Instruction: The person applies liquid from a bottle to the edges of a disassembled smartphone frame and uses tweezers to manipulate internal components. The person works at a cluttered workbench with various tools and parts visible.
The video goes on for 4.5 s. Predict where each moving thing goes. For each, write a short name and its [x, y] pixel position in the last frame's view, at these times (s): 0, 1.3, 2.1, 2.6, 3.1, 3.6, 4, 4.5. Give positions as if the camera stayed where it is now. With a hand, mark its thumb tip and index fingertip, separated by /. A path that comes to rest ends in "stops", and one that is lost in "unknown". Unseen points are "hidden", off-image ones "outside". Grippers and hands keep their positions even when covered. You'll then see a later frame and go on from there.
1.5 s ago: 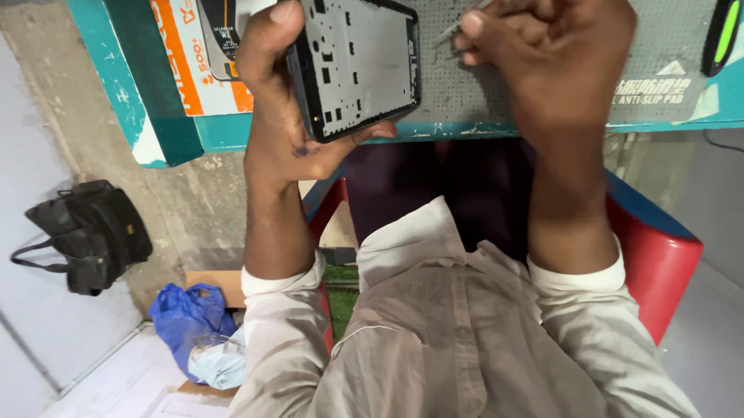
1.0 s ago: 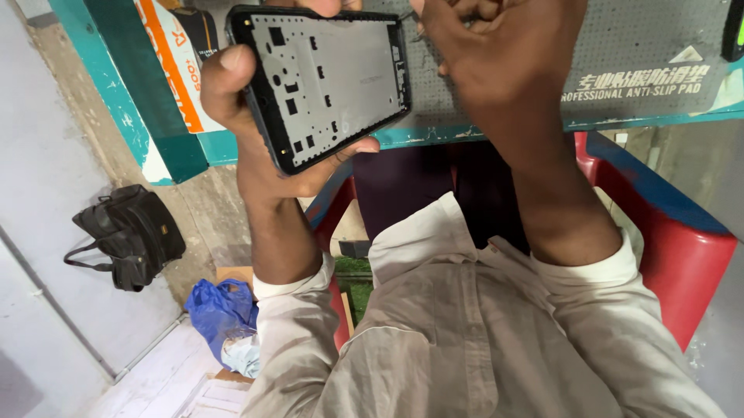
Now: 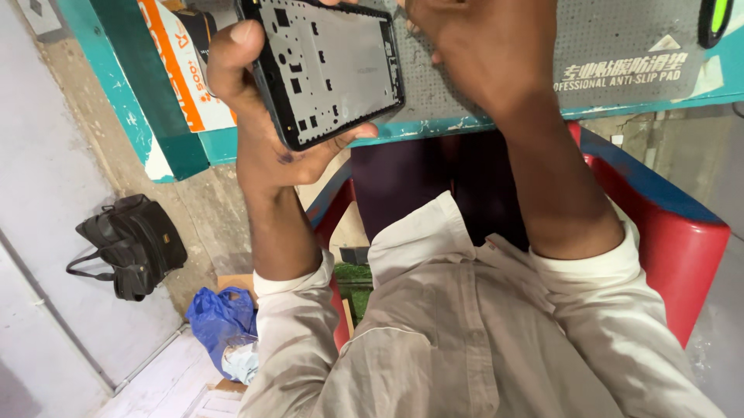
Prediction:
black smartphone frame with silver plate: [325, 67] [341, 76] [344, 72] [344, 114] [330, 96] [348, 70] [352, 75] [353, 75]
metal tweezers: hidden [458, 50] [462, 40] [486, 44] [464, 67] [462, 32] hidden hidden
left hand: [381, 132]/[248, 38] [381, 128]/[263, 41] [377, 138]/[268, 39] [389, 167]/[297, 67] [387, 152]/[276, 57] [383, 131]/[290, 32] [387, 128]/[295, 33] [391, 125]/[293, 30]
right hand: outside/[420, 6] [411, 55]/[431, 42] [422, 57]/[436, 56] [416, 97]/[437, 74] [420, 101]/[439, 75] [426, 54]/[437, 55] [436, 37]/[435, 59] [425, 17]/[421, 43]

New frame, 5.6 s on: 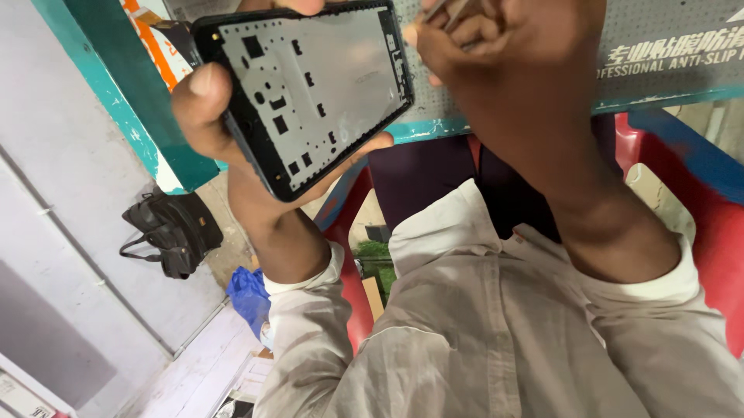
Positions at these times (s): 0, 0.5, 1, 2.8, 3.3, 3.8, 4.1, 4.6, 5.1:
black smartphone frame with silver plate: [312, 93] [294, 103] [297, 100] [317, 84] [323, 75] [332, 71] [330, 72] [326, 72] [335, 69]
left hand: [387, 141]/[230, 60] [179, 112]/[291, 22] [175, 107]/[288, 18] [402, 135]/[214, 69] [403, 128]/[211, 61] [400, 130]/[218, 50] [402, 135]/[224, 56] [401, 138]/[223, 55] [404, 132]/[234, 50]
right hand: [435, 35]/[440, 35] [437, 27]/[461, 54] [429, 41]/[448, 47] [460, 3]/outside outside [449, 2]/outside [445, 1]/outside outside outside

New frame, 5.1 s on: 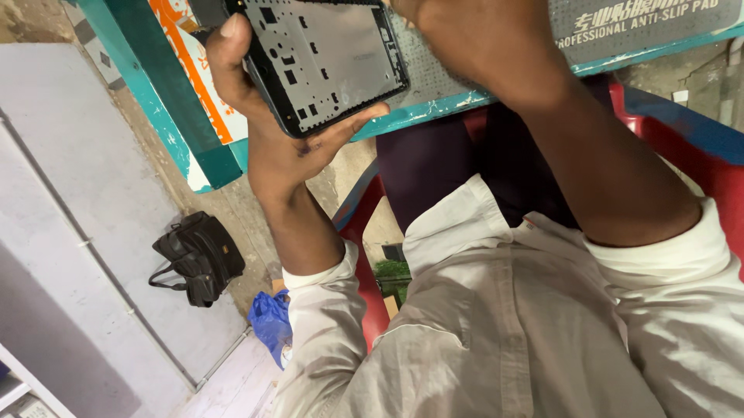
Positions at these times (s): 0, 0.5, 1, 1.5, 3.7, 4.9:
black smartphone frame with silver plate: [322, 58] [324, 56] [328, 55] [326, 55] [275, 112] [255, 147]
metal tweezers: hidden [425, 13] [441, 18] [429, 16] [250, 131] [250, 131]
left hand: [389, 116]/[238, 39] [386, 116]/[244, 30] [384, 112]/[249, 26] [381, 115]/[258, 29] [206, 97]/[280, 84] [209, 128]/[246, 113]
right hand: outside/[438, 5] [413, 25]/[422, 33] [415, 36]/[425, 37] [412, 24]/[422, 27] [558, 62]/[513, 63] [421, 77]/[388, 89]

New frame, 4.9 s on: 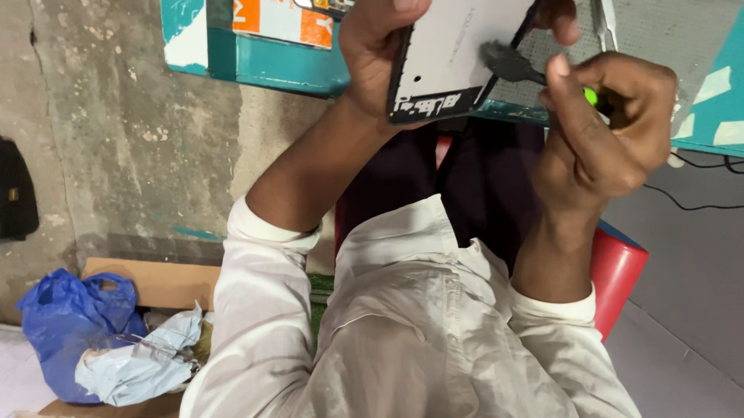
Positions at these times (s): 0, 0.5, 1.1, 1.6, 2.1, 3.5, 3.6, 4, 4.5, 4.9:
black smartphone frame with silver plate: [463, 41] [469, 37] [470, 32] [470, 42] [505, 40] outside outside outside [455, 12] [454, 20]
green and black brush: [585, 95] [636, 68] [596, 106] [499, 154] [491, 163] [511, 167] [524, 174] [619, 96] [623, 48] [677, 36]
left hand: outside/[520, 1] outside/[512, 1] outside [407, 14]/outside [447, 42]/outside outside outside outside outside outside
right hand: [563, 75]/[554, 67] [578, 59]/[578, 64] [574, 111]/[557, 94] [476, 152]/[460, 148] [463, 149]/[454, 146] [477, 174]/[452, 161] [496, 172]/[488, 166] [597, 92]/[624, 58] [600, 28]/[622, 4] [659, 23]/[673, 9]

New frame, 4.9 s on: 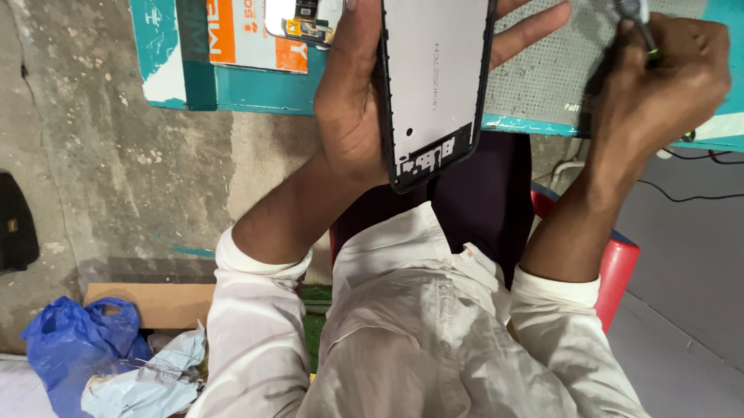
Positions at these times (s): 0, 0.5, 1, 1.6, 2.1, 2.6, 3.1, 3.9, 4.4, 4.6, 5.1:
black smartphone frame with silver plate: [436, 56] [421, 62] [416, 62] [379, 68] [467, 141] [502, 147] [516, 105] [476, 130] [476, 100] [470, 91] [468, 60]
green and black brush: [652, 55] [664, 56] [662, 58] [661, 64] [657, 55] [666, 108] [593, 131] [532, 142] outside outside [578, 23]
left hand: [355, 5]/outside outside outside outside [380, 188]/[446, 56] [512, 187]/[483, 260] [462, 205]/[531, 137] [455, 241]/[529, 64] [464, 199]/[508, 53] [450, 194]/[503, 38] [452, 188]/outside
right hand: [635, 42]/[646, 29] [647, 36]/[661, 29] [647, 36]/[660, 33] [644, 48]/[663, 23] [633, 50]/[661, 28] [625, 65]/[661, 33] [540, 116]/[523, 102] [484, 122]/[473, 108] [587, 30]/outside [575, 1]/outside unknown

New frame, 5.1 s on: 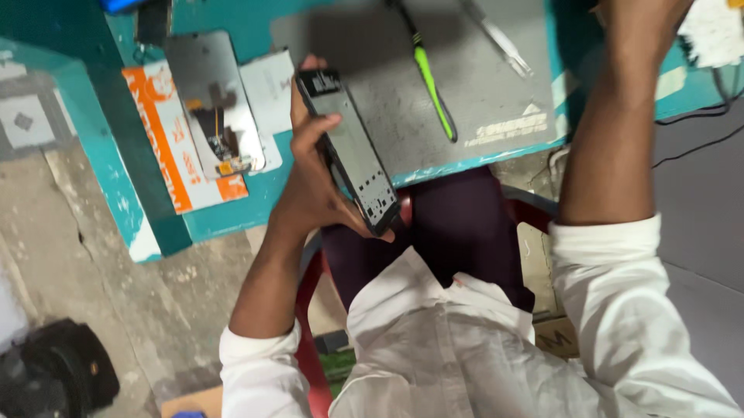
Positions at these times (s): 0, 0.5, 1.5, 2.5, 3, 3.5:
black smartphone frame with silver plate: [349, 151] [348, 188] [363, 235] [364, 224] [368, 212] [374, 204]
black bottle with white label: outside [485, 44] [432, 113] [410, 140] [431, 146] [448, 154]
left hand: [392, 242]/[330, 117] [381, 292]/[312, 148] [377, 346]/[336, 204] [377, 331]/[336, 193] [378, 323]/[340, 178] [387, 315]/[351, 166]

